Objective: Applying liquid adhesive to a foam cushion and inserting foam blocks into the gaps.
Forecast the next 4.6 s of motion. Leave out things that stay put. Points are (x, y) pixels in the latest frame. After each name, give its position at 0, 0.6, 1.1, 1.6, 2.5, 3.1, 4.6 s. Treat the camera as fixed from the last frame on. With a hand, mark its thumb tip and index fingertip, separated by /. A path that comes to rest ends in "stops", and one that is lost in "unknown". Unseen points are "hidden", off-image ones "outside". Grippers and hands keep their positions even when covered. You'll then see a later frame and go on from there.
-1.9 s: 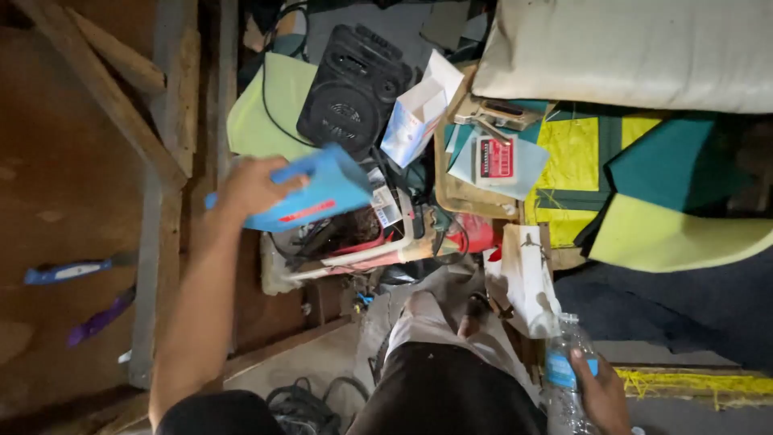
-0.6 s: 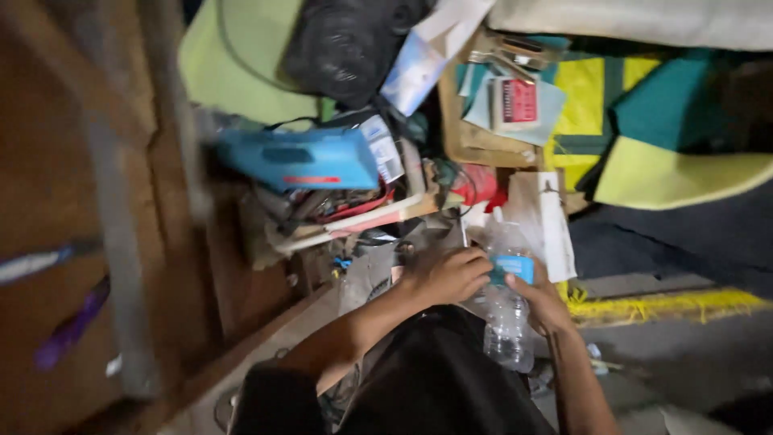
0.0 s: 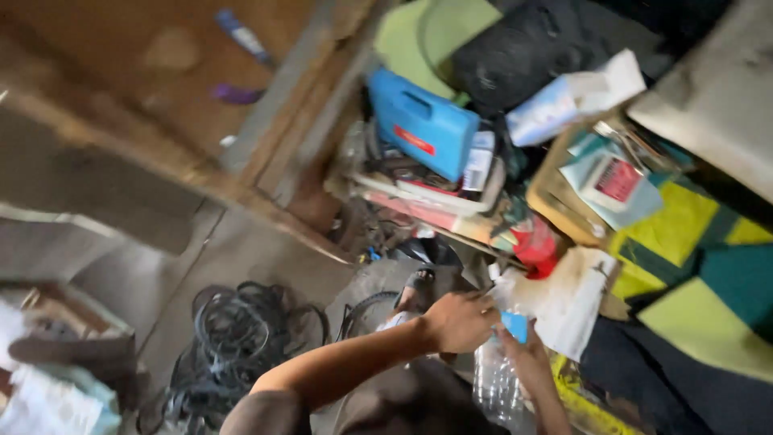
clear plastic bottle: (501, 356) (494, 364) (524, 340) (525, 327) (501, 332) (510, 364) (156, 323)
purple-handled knife: (245, 95) hidden hidden (450, 324) (467, 278) (434, 211) (203, 313)
white bottle cap: (495, 274) (498, 272) (577, 266) (576, 248) (508, 247) (491, 283) hidden
blue bottle label: (512, 326) (499, 338) (542, 322) (541, 307) (507, 307) (444, 237) hidden
left hand: (490, 324)/(493, 316) (253, 99)/(246, 86) (350, 267)/(364, 253) (426, 341)/(436, 320) (483, 313)/(460, 293) (426, 232)/(420, 235) (204, 317)/(212, 323)
right hand: (500, 325)/(503, 319) (496, 356)/(511, 318) (516, 348)/(562, 307) (503, 326)/(578, 298) (470, 337)/(533, 295) (483, 383)/(518, 329) (160, 353)/(149, 312)

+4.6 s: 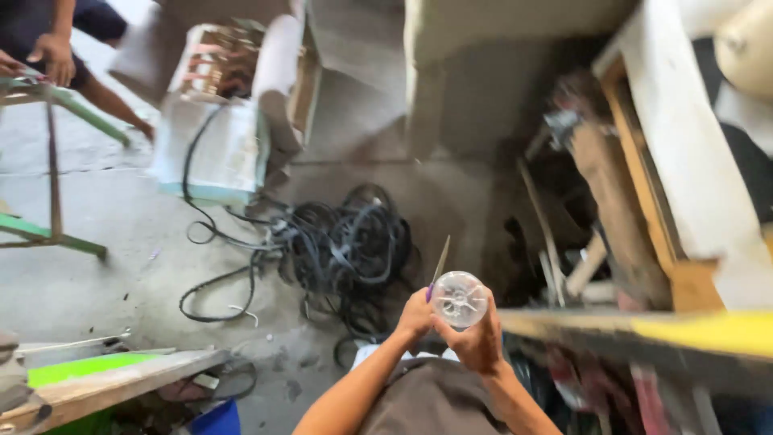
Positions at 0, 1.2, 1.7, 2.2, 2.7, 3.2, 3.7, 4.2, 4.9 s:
clear plastic bottle: (459, 300) (356, 23) outside outside outside outside outside outside outside
purple-handled knife: (435, 280) (317, 13) outside outside outside outside outside outside outside
left hand: (444, 295)/(440, 303) (327, 17)/(332, 23) outside outside outside outside outside outside outside
right hand: (433, 320)/(466, 286) outside outside outside outside outside outside outside outside

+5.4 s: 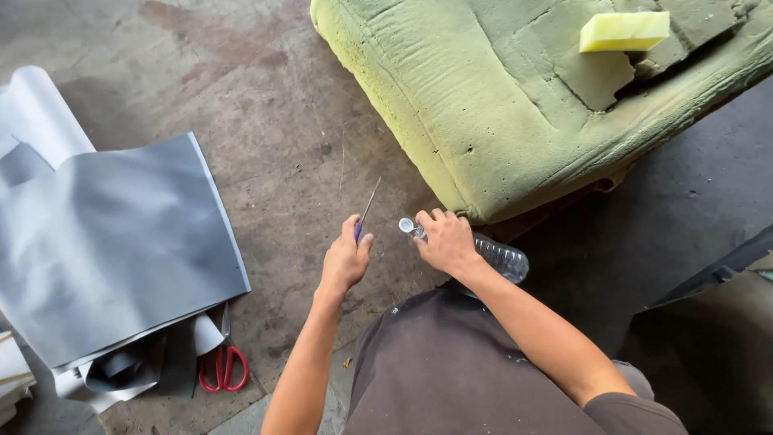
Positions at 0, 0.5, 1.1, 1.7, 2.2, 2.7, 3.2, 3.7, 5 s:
clear plastic bottle: (473, 251) (472, 265) (468, 268) (463, 272) (465, 272) (465, 269) (478, 277) (448, 244) (482, 323)
purple-handled knife: (362, 220) (366, 264) (389, 242) (403, 233) (391, 217) (395, 228) (395, 273) (385, 308) (354, 283)
white bottle cap: (406, 225) (406, 229) (401, 231) (398, 233) (400, 234) (401, 233) (408, 241) (390, 234) (313, 218)
left hand: (367, 237)/(360, 221) (369, 282)/(368, 276) (382, 268)/(382, 262) (402, 252)/(398, 253) (380, 219)/(382, 227) (387, 252)/(384, 252) (395, 293)/(385, 294) (407, 259)/(391, 231) (320, 226)/(329, 220)
right hand: (415, 239)/(422, 225) (407, 243)/(411, 226) (406, 242)/(404, 226) (402, 244)/(401, 230) (404, 244)/(403, 231) (403, 244)/(405, 232) (410, 253)/(418, 231) (402, 255)/(402, 238) (414, 302)/(420, 294)

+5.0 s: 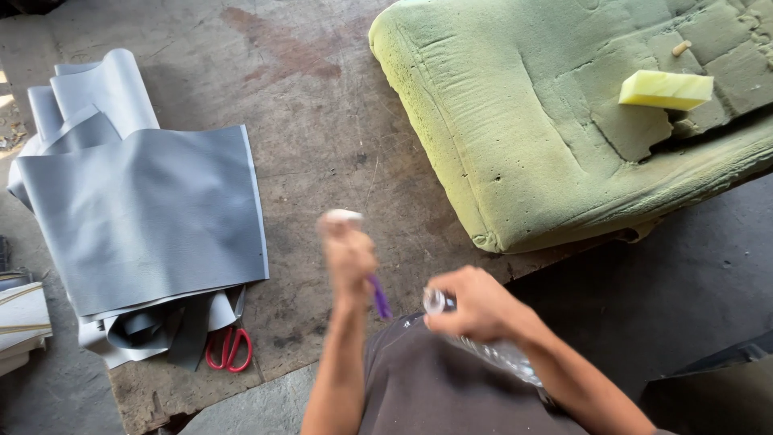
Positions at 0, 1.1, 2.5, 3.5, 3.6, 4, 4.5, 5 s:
clear plastic bottle: (489, 344) (406, 198) (395, 188) (419, 233) stops
purple-handled knife: (371, 284) (378, 306) (382, 317) (429, 276) (437, 279) (441, 285) (442, 290) (442, 283)
white bottle cap: (343, 216) (357, 239) (380, 253) (438, 263) (450, 263) (456, 272) (463, 273) (456, 275)
left hand: (349, 224)/(358, 221) (355, 242)/(369, 239) (380, 268)/(396, 264) (432, 275)/(444, 288) (440, 281)/(448, 289) (435, 292)/(441, 299) (442, 295)/(440, 310) (443, 286)/(439, 301)
right hand: (425, 311)/(432, 305) (388, 211)/(404, 158) (383, 205)/(397, 159) (449, 259)/(432, 255) (462, 258)/(444, 255) (470, 268)/(450, 258) (473, 273)/(455, 266) (466, 279)/(447, 266)

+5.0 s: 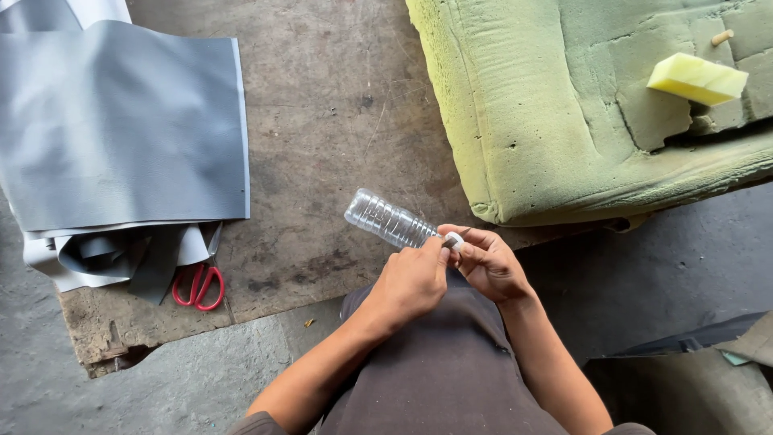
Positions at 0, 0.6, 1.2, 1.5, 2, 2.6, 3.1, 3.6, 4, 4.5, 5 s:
purple-handled knife: (443, 247) (446, 254) (430, 252) (439, 254) (452, 245) (444, 254) (433, 255) (439, 262) (441, 269) (421, 276) (433, 286)
white bottle cap: (454, 240) (459, 250) (520, 215) (505, 220) (487, 227) (472, 242) (490, 250) (480, 258) (473, 266) (468, 275) (466, 289)
left hand: (445, 250)/(436, 264) (443, 258)/(439, 274) (433, 257)/(434, 253) (455, 254)/(455, 246) (459, 247)/(454, 249) (451, 256)/(466, 248) (430, 258)/(446, 248) (440, 265)/(452, 259) (447, 269)/(459, 269) (449, 272)/(461, 276) (451, 279)/(457, 294)
right hand: (464, 246)/(445, 230) (465, 257)/(451, 239) (536, 219)/(511, 200) (520, 227)/(509, 212) (497, 237)/(490, 217) (459, 260)/(478, 230) (473, 254)/(496, 229) (459, 270)/(481, 242) (456, 283)/(473, 252) (458, 296)/(467, 261) (455, 312)/(461, 275)

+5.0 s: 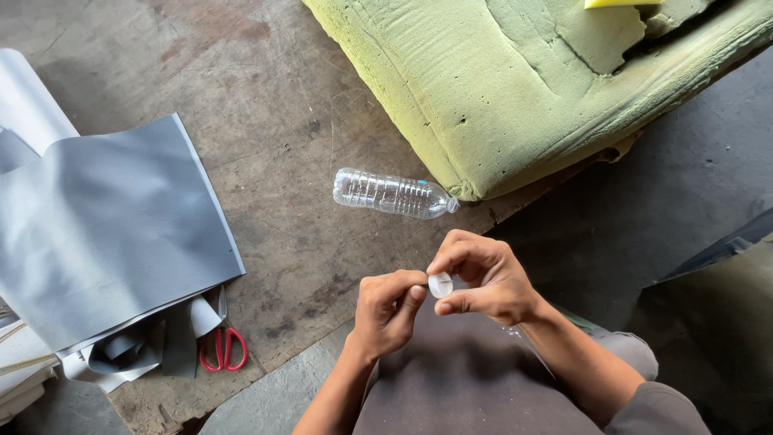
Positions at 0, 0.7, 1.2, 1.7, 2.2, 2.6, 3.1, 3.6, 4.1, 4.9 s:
clear plastic bottle: (394, 195) (394, 195) (394, 195) (394, 195) (394, 195) (394, 195) (403, 161) (458, 266) (699, 296) (717, 153)
purple-handled knife: (417, 286) (417, 286) (420, 287) (349, 273) (306, 265) (313, 276) (313, 276) (313, 276) hidden hidden
white bottle cap: (440, 284) (438, 286) (441, 284) (439, 300) (449, 252) (450, 268) (498, 254) (573, 225) (715, 297) hidden
left hand: (421, 279)/(434, 291) (419, 284)/(432, 291) (426, 285)/(437, 285) (424, 294)/(443, 290) (325, 255)/(309, 245) (395, 238)/(389, 202) (397, 187)/(422, 162) (495, 246)/(468, 228) (710, 319)/(684, 251) (709, 161)/(720, 131)
right hand: (436, 310)/(431, 272) (434, 313)/(428, 273) (438, 310)/(433, 271) (438, 323)/(429, 284) (435, 271)/(441, 246) (447, 273)/(441, 259) (489, 261)/(489, 245) (573, 226)/(566, 216) (723, 304)/(704, 282) (712, 369)/(683, 356)

